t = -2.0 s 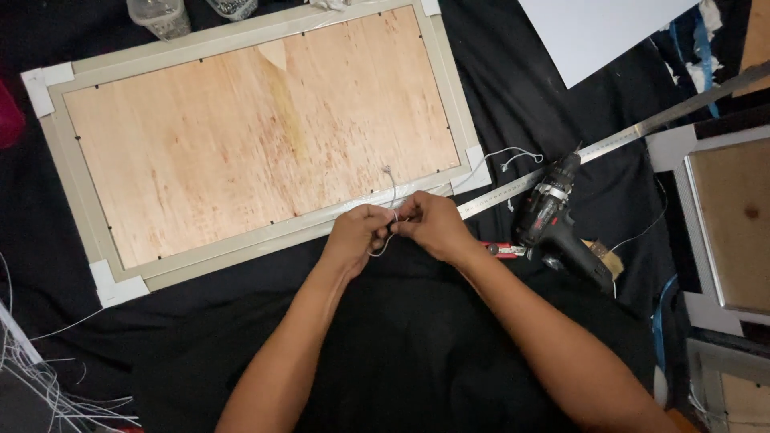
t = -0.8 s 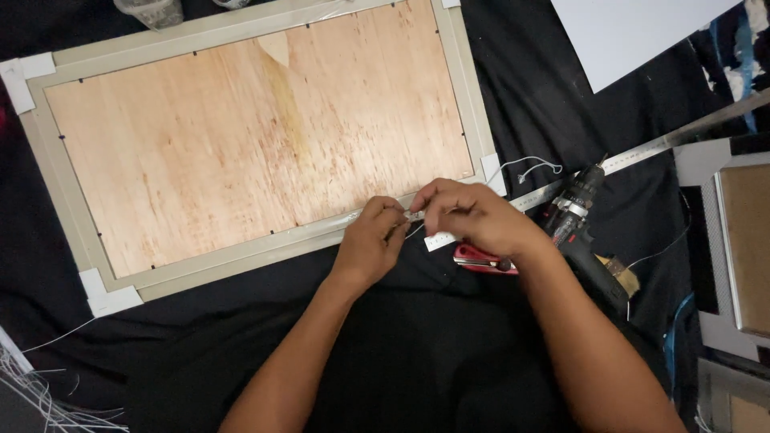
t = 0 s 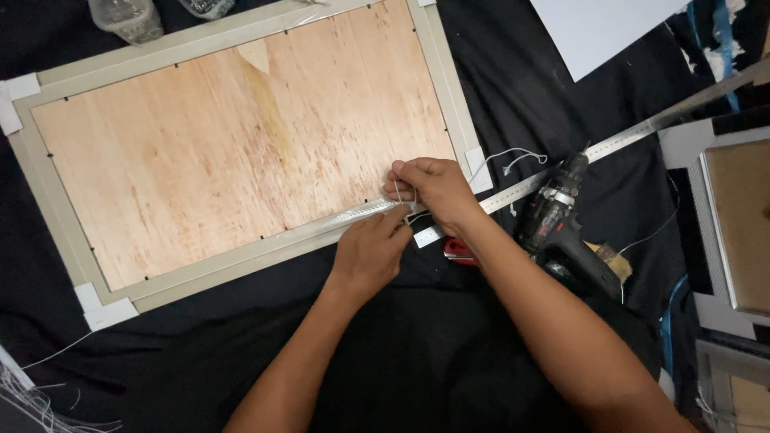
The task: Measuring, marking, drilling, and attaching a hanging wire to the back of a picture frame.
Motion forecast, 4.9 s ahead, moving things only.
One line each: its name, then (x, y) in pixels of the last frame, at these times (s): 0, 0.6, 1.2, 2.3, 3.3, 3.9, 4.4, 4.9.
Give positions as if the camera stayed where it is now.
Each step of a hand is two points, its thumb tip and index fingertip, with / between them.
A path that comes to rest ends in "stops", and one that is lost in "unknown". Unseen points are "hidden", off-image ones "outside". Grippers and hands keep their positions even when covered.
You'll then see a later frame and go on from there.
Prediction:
white hanging cord: (409, 214) (393, 226) (404, 220) (402, 222) (408, 217) (395, 224) (408, 216) (398, 227)
left hand: (403, 233)/(404, 235) (389, 223)/(386, 223) (392, 220)/(392, 223) (391, 221)/(392, 223) (397, 236)/(397, 235) (392, 218)/(386, 226) (395, 228)/(394, 232) (392, 223)/(387, 229)
right hand: (395, 162)/(389, 174) (392, 236)/(398, 229) (408, 200)/(410, 213) (407, 202)/(401, 209) (390, 183)/(390, 181) (398, 222)/(399, 226) (402, 169)/(402, 184) (407, 223)/(409, 222)

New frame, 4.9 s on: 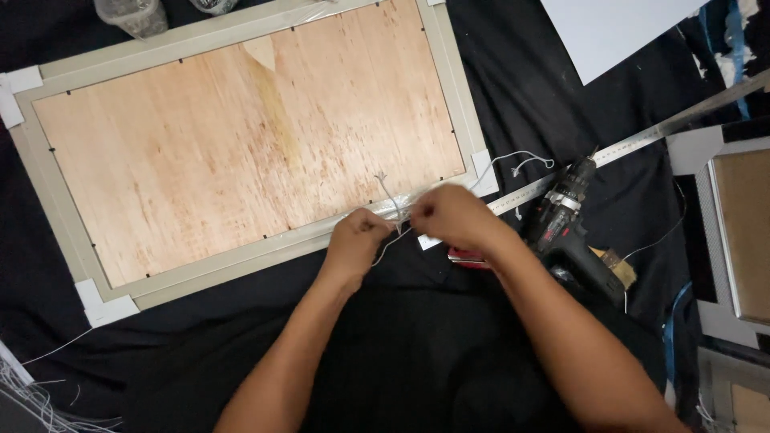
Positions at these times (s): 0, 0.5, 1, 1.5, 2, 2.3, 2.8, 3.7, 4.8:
right hand: (410, 225)/(412, 223) (405, 221)/(410, 228) (413, 201)/(417, 209) (396, 201)/(390, 205) (398, 226)/(401, 226) (403, 214)/(406, 215) (406, 191)/(411, 204) (408, 218)/(415, 220) (397, 183)/(393, 192)

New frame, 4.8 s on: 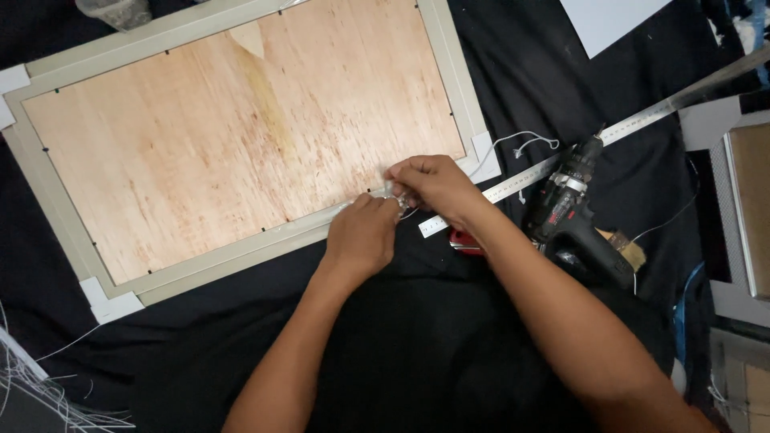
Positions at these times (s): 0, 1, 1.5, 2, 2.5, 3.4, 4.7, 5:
left hand: (391, 219)/(393, 219) (386, 207)/(388, 213) (385, 206)/(386, 214) (389, 205)/(396, 206) (397, 222)/(399, 221) (380, 206)/(383, 211) (386, 203)/(385, 212) (386, 198)/(387, 208)
right hand: (392, 171)/(390, 181) (406, 196)/(413, 209) (401, 195)/(408, 199) (410, 191)/(413, 200) (394, 182)/(405, 193) (396, 209)/(402, 216) (410, 206)/(404, 201) (412, 199)/(411, 200)

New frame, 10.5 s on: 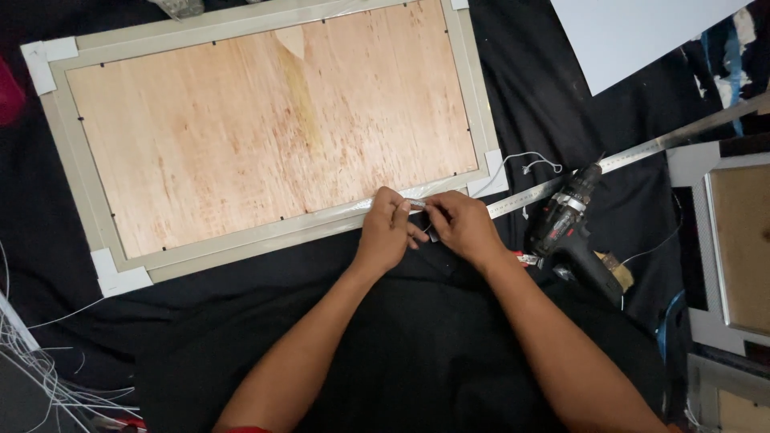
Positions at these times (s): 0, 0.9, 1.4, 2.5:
left hand: (402, 204)/(405, 209) (408, 204)/(411, 211) (408, 205)/(411, 212) (420, 244)/(419, 253)
right hand: (429, 207)/(424, 203) (427, 207)/(433, 208) (432, 209)/(433, 211) (421, 224)/(421, 230)

